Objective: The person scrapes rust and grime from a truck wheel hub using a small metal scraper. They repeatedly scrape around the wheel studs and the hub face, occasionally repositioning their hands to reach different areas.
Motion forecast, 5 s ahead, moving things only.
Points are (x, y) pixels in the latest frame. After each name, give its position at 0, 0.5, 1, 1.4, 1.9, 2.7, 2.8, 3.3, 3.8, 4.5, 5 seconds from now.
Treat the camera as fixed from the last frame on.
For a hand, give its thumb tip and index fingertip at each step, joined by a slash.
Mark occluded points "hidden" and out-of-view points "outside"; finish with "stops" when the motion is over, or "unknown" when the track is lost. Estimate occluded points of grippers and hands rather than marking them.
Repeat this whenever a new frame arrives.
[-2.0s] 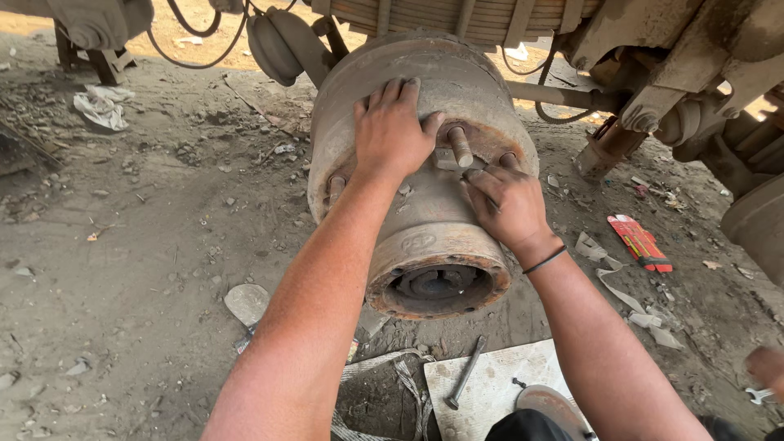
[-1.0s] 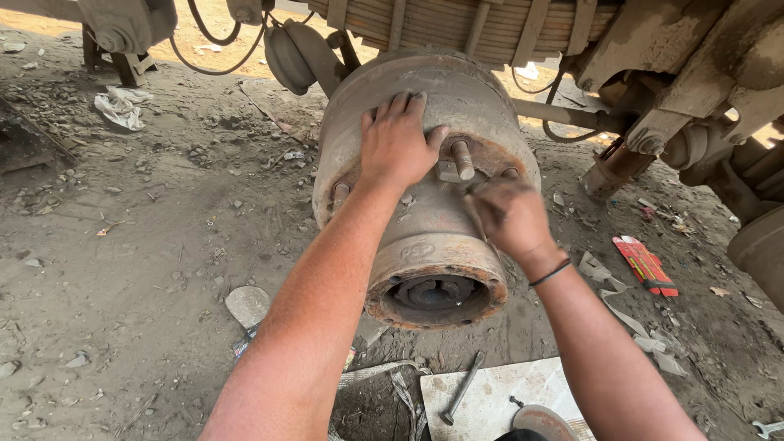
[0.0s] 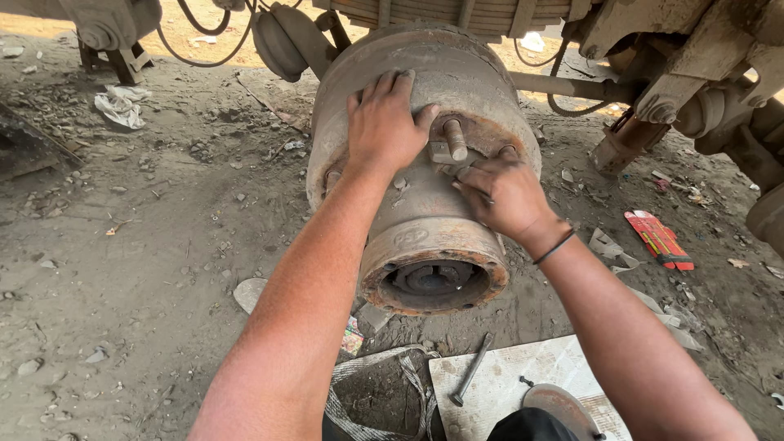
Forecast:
small flat metal scraper: (478, 192) (478, 179) (481, 175) (459, 177) (425, 198) (439, 181) (439, 183) (361, 208) (358, 224) (353, 220) (351, 216)
left hand: (434, 110)/(406, 75) (433, 111)/(408, 78) (434, 111)/(405, 76) (433, 110)/(407, 75) (436, 110)/(410, 74) (406, 212)/(405, 183) (413, 213)/(406, 184) (373, 199)/(372, 199) (370, 217)/(367, 222) (367, 210)/(364, 209) (363, 210)/(360, 205)
right hand: (466, 183)/(466, 182) (467, 178)/(469, 176) (457, 170)/(464, 176) (446, 181)/(447, 177) (411, 203)/(412, 196) (420, 189)/(427, 186) (418, 190)/(420, 185) (424, 187)/(427, 186) (432, 182)/(436, 184) stops

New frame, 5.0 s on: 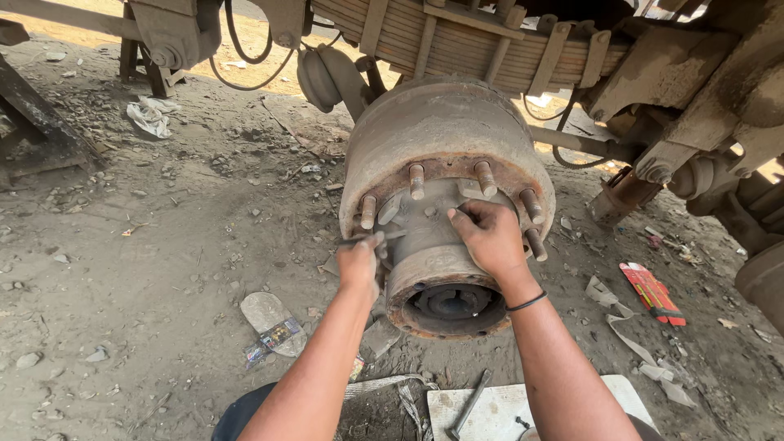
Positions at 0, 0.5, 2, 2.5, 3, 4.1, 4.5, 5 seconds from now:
small flat metal scraper: (372, 239) (384, 232) (371, 242) (360, 249) (371, 236) (387, 241) (430, 215) (375, 242)
left hand: (385, 234)/(382, 229) (397, 230)/(398, 229) (380, 235)/(382, 238) (373, 247)/(375, 249) (382, 234)/(383, 236) (381, 236)/(378, 243) (438, 219)/(426, 234) (392, 240)/(384, 249)
right hand: (453, 214)/(459, 220) (452, 214)/(456, 220) (453, 212)/(459, 217) (454, 214)/(460, 217) (453, 214)/(462, 217) (480, 204)/(481, 202) (473, 204)/(476, 206) (459, 210)/(466, 209)

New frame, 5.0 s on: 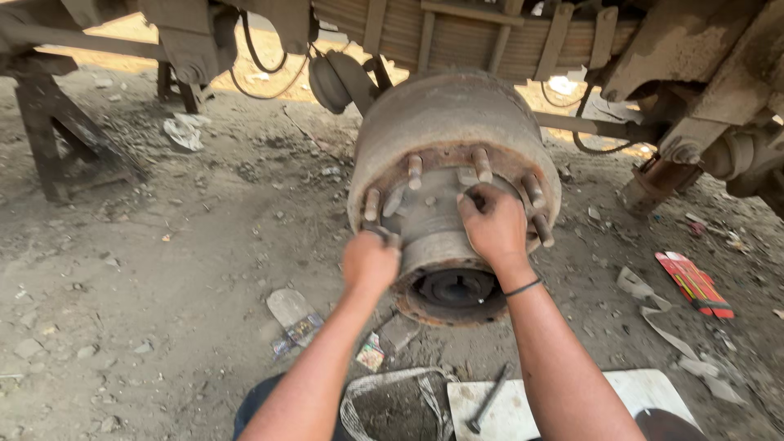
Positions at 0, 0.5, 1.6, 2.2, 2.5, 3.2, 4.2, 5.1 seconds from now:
small flat metal scraper: (382, 234) (372, 239) (430, 211) (437, 209) (376, 241) (384, 228) (409, 224) (406, 216)
left hand: (398, 232)/(392, 241) (386, 235)/(382, 249) (438, 215)/(430, 228) (443, 209)/(432, 231) (384, 234)/(379, 247) (392, 225)/(390, 240) (406, 215)/(402, 227) (411, 212)/(401, 224)

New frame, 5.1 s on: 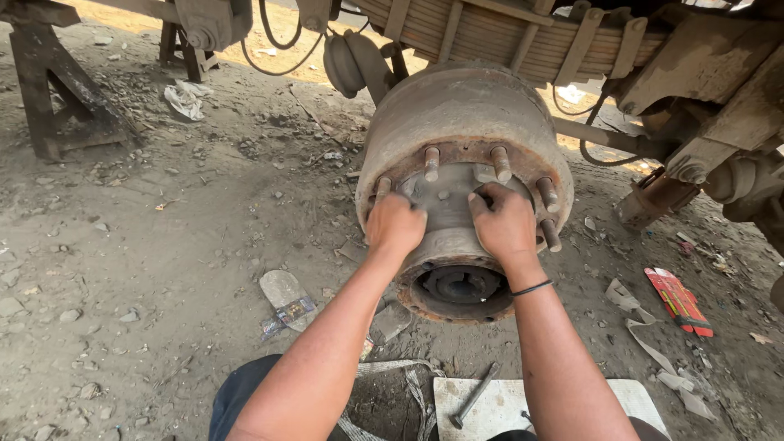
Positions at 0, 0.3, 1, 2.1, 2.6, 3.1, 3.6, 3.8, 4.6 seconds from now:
small flat metal scraper: (414, 208) (412, 215) (387, 213) (398, 214) hidden hidden hidden hidden (403, 211)
left hand: (420, 205)/(408, 215) (408, 205)/(402, 211) (401, 214)/(390, 226) (405, 211)/(393, 223) (407, 212)/(399, 218) (413, 207)/(401, 211) (414, 202)/(406, 204) (420, 213)/(409, 215) (423, 205)/(415, 216)

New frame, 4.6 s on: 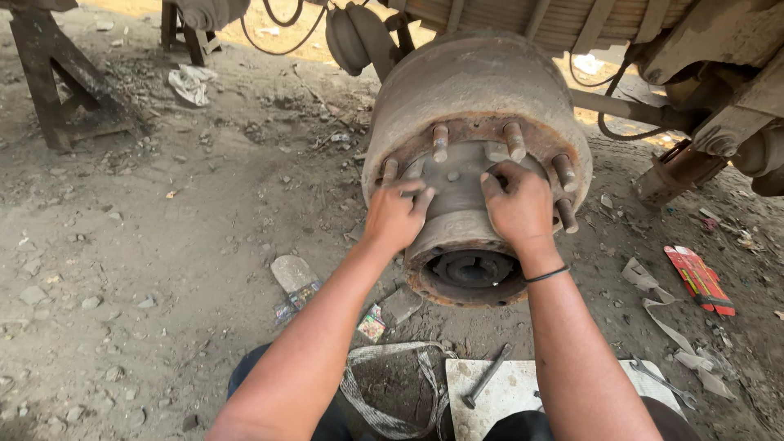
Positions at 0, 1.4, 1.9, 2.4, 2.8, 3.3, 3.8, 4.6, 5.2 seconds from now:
small flat metal scraper: (412, 194) (442, 187) (478, 176) (518, 164) (530, 176) (551, 181) (540, 178) (489, 183) (487, 195)
left hand: (432, 187)/(424, 198) (443, 187)/(438, 190) (485, 183)/(475, 177) (495, 155)/(482, 157) (492, 138)/(471, 154) (497, 138)/(474, 158) (490, 131)/(469, 158) (510, 92)/(491, 79) (514, 93)/(493, 79)
right hand: (484, 178)/(492, 175) (471, 183)/(480, 176) (485, 187)/(481, 177) (495, 183)/(498, 180) (505, 174)/(511, 184) (529, 178)/(525, 186) (518, 173)/(517, 187) (478, 185)/(477, 181) (476, 192)/(476, 188)

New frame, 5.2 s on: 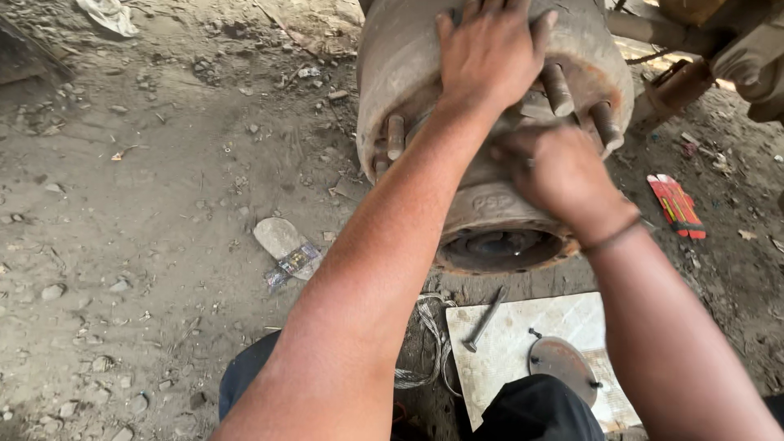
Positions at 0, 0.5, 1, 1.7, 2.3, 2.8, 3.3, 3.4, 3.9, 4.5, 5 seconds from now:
small flat metal scraper: (512, 156) (506, 154) (520, 146) (503, 159) (509, 136) (542, 125) (551, 132) (551, 133) (531, 121) (520, 136) (520, 150)
left hand: (545, 20)/outside (544, 17)/outside (541, 22)/outside (531, 7)/outside (533, 4)/outside (531, 0)/outside (523, 6)/outside stops
right hand: (500, 153)/(498, 147) (490, 158)/(493, 154) (499, 143)/(505, 136) (494, 161)/(486, 152) (496, 142)/(503, 141) (524, 126)/(521, 125) (545, 130)/(540, 143) (546, 129)/(547, 132) (528, 124)/(533, 122) (514, 150)/(513, 143) (508, 150)/(506, 146)

